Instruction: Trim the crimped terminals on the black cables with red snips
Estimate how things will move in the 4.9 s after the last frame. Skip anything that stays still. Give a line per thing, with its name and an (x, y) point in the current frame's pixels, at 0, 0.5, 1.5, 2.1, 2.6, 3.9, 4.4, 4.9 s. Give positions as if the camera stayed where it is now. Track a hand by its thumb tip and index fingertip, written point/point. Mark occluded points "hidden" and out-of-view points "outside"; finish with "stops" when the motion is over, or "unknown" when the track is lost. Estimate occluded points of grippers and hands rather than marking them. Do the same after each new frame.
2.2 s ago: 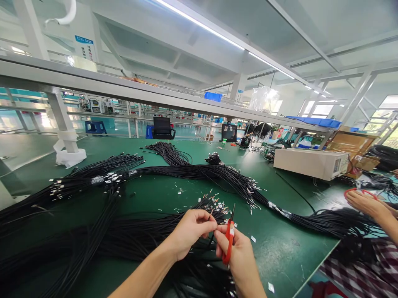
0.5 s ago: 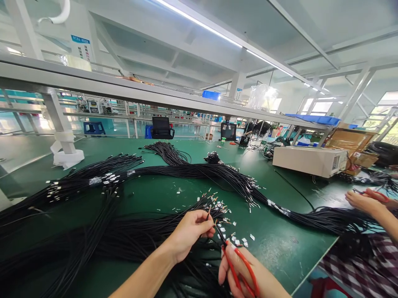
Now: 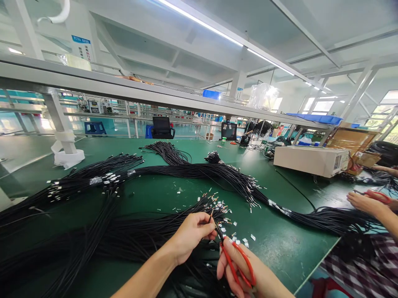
red-handled snips: (233, 257) (234, 251) (240, 229) (244, 234) (242, 238) (240, 255) (234, 262) (233, 259)
black cable: (208, 226) (207, 225) (218, 231) (219, 233) (220, 235) (214, 226) stops
left hand: (222, 225)/(216, 230) (220, 225)/(215, 229) (222, 231)/(225, 234) (221, 231)/(224, 234) (219, 232)/(224, 240) (217, 226)/(221, 232) stops
right hand: (226, 235)/(218, 275) (232, 232)/(222, 269) (226, 222)/(226, 228) (231, 227)/(229, 232) (227, 233)/(227, 236) (230, 242)/(228, 260) (222, 244)/(217, 269) (218, 247)/(227, 265)

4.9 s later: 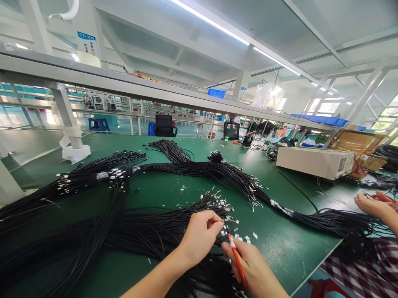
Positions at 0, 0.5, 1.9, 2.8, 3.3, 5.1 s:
red-handled snips: (236, 254) (236, 251) (244, 229) (245, 233) (234, 229) hidden
left hand: (222, 223)/(224, 230) (223, 222)/(224, 229) (226, 230)/(228, 240) (222, 224)/(224, 224) (220, 223)/(220, 219) (216, 221)/(218, 222)
right hand: (222, 242)/(229, 259) (222, 240)/(228, 259) (227, 224)/(227, 226) (231, 228)/(230, 225) (219, 222)/(214, 226) unknown

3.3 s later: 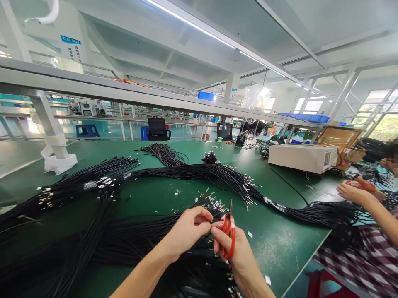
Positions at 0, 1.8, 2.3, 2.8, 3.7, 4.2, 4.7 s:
red-handled snips: (228, 232) hidden hidden (240, 246) (266, 231) stops
left hand: (213, 227)/(213, 223) (210, 225)/(212, 225) (210, 227)/(213, 228) (208, 220)/(210, 223) (208, 231)/(209, 234) (184, 257)/(189, 259) (195, 227)/(191, 229)

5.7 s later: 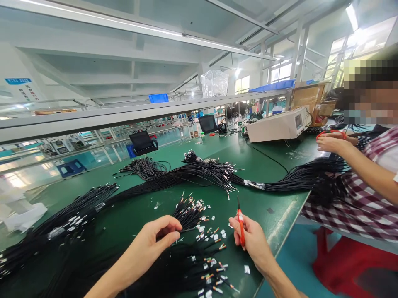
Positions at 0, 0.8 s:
red-handled snips: (241, 223) (229, 244)
left hand: (180, 231)/(180, 234) (177, 255)/(182, 259)
right hand: (229, 216)/(233, 227) (215, 234)/(214, 249)

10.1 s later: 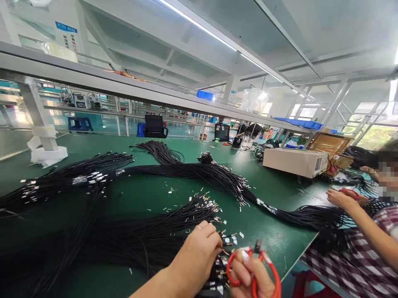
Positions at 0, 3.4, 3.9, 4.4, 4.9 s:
black cable: (223, 251) (212, 236) (212, 236) hidden hidden
left hand: (218, 245)/(224, 257) (214, 234)/(214, 236) (211, 234)/(215, 241) (195, 214)/(196, 213) (203, 244)/(208, 240)

